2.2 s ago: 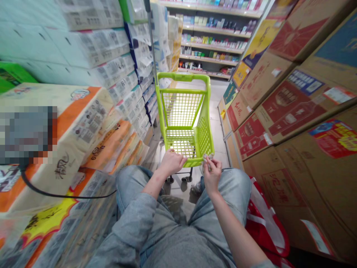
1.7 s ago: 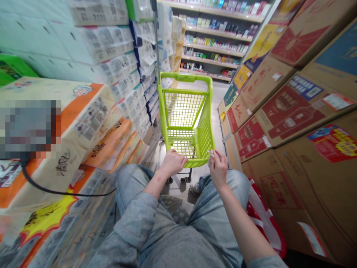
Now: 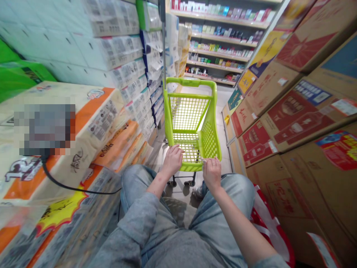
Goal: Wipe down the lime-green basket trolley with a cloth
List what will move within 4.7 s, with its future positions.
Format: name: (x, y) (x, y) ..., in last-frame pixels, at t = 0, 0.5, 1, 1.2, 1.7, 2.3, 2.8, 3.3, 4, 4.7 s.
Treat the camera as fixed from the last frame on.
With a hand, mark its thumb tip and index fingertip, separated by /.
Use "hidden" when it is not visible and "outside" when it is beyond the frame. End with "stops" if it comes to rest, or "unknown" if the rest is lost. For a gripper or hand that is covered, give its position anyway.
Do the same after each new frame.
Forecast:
small grey-white cloth: (204, 161) (196, 163) (194, 163) (193, 163) (226, 166) (201, 170) (201, 159) (203, 163) (194, 160) (208, 161)
left hand: (182, 155)/(186, 153) (178, 159)/(187, 149) (182, 160)/(190, 150) (181, 160)/(189, 149) (182, 159)/(190, 150) (186, 157)/(193, 148) (185, 158)/(192, 147) (186, 152)/(189, 144) (190, 156)/(193, 147) (193, 153)/(196, 146)
right hand: (204, 162)/(202, 161) (197, 166)/(194, 161) (195, 165)/(193, 160) (194, 167)/(191, 160) (224, 163)/(229, 162) (203, 168)/(201, 165) (201, 162)/(200, 155) (204, 166)/(202, 159) (197, 159)/(195, 164) (211, 160)/(210, 166)

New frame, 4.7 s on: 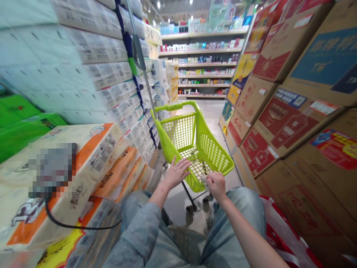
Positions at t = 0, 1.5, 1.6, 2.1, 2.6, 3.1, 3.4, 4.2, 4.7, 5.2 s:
lime-green basket trolley: (191, 147) (179, 150) (177, 150) (173, 152) stops
small grey-white cloth: (206, 178) (215, 172) (219, 171) (215, 167) (210, 167) (223, 170) (207, 169) (220, 172) (221, 165) (218, 160)
left hand: (190, 172)/(193, 165) (199, 169)/(199, 167) (194, 167)/(193, 166) (186, 167)/(182, 167) (188, 167)/(184, 168) (190, 167)/(185, 168) (191, 165)/(187, 166) (191, 164)/(186, 166) (192, 163)/(187, 165) (179, 163)/(178, 162)
right hand: (209, 177)/(210, 183) (217, 168)/(214, 171) (222, 167)/(217, 168) (218, 165)/(214, 165) (212, 167)/(209, 160) (229, 169)/(225, 166) (203, 168)/(207, 164) (221, 173)/(217, 172) (223, 167)/(222, 161) (223, 164)/(219, 157)

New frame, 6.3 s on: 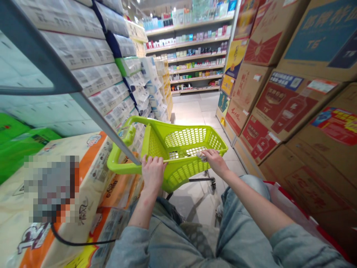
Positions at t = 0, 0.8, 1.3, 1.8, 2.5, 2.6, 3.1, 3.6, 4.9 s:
lime-green basket trolley: (171, 151) (175, 151) (179, 150) (181, 149) (183, 147) (183, 147) (183, 146) (184, 147) (186, 145)
small grey-white cloth: (201, 156) (210, 150) (205, 152) (213, 150) (206, 156) (212, 152) (191, 171) (205, 148) (190, 153)
left hand: (167, 162)/(164, 164) (175, 162)/(174, 164) (178, 162)/(178, 164) (181, 162)/(182, 162) (186, 162)/(187, 157) (186, 162)/(187, 157) (188, 162)/(188, 157) (187, 161)/(189, 153) (173, 161)/(172, 158)
right hand: (206, 157)/(201, 154) (214, 152)/(208, 147) (205, 157)/(207, 147) (214, 152)/(214, 146) (207, 158)/(204, 154) (212, 154)/(211, 152) (191, 175)/(188, 173) (207, 151)/(205, 147) (193, 156)/(187, 149)

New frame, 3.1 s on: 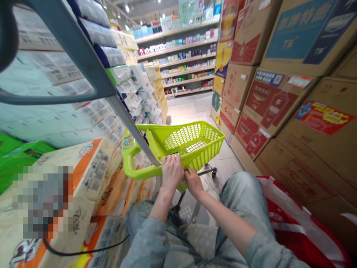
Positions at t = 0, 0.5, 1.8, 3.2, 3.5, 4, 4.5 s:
small grey-white cloth: (185, 173) (197, 149) (182, 155) (198, 154) (189, 167) (187, 160) (187, 160)
left hand: (179, 164)/(180, 159) (179, 163)/(180, 155) (163, 164)/(163, 162) (167, 164)/(168, 160) (167, 163)/(167, 160) (168, 164)/(168, 160) (170, 163)/(169, 158)
right hand: (186, 176)/(183, 175) (198, 152)/(197, 148) (185, 158)/(179, 152) (199, 156)/(197, 151) (191, 171)/(188, 168) (187, 159)/(187, 156) (188, 160)/(188, 157)

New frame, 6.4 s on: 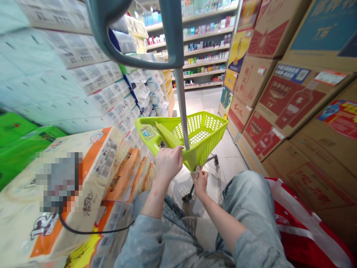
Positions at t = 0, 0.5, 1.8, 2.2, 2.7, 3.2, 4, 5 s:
small grey-white cloth: (196, 173) (195, 173) (197, 147) (193, 142) (195, 120) (196, 120) (198, 141) (201, 127)
left hand: (180, 151)/(182, 150) (184, 154)/(186, 151) (179, 147)/(183, 140) (176, 146)/(178, 155) (178, 147)/(180, 157) (178, 148)/(181, 159) (181, 150)/(183, 159) (183, 149)/(185, 159)
right hand: (192, 171)/(198, 165) (191, 170)/(198, 171) (194, 147)/(194, 142) (189, 138)/(192, 132) (187, 112)/(192, 111) (186, 109)/(192, 113) (193, 134)/(195, 135) (193, 119)/(197, 124)

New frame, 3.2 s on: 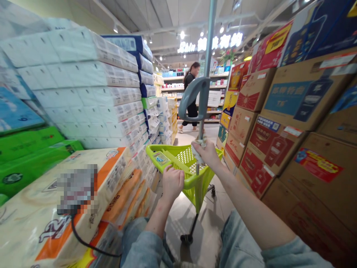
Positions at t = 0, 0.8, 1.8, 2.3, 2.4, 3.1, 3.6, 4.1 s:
small grey-white cloth: (197, 150) (198, 167) (201, 156) (202, 161) (202, 150) (205, 134) (200, 172) (199, 163)
right hand: (191, 142)/(195, 145) (194, 161)/(195, 162) (196, 149)/(198, 153) (194, 154)/(200, 160) (196, 143)/(200, 149) (200, 124)/(202, 132) (195, 166)/(198, 170) (196, 159)/(197, 156)

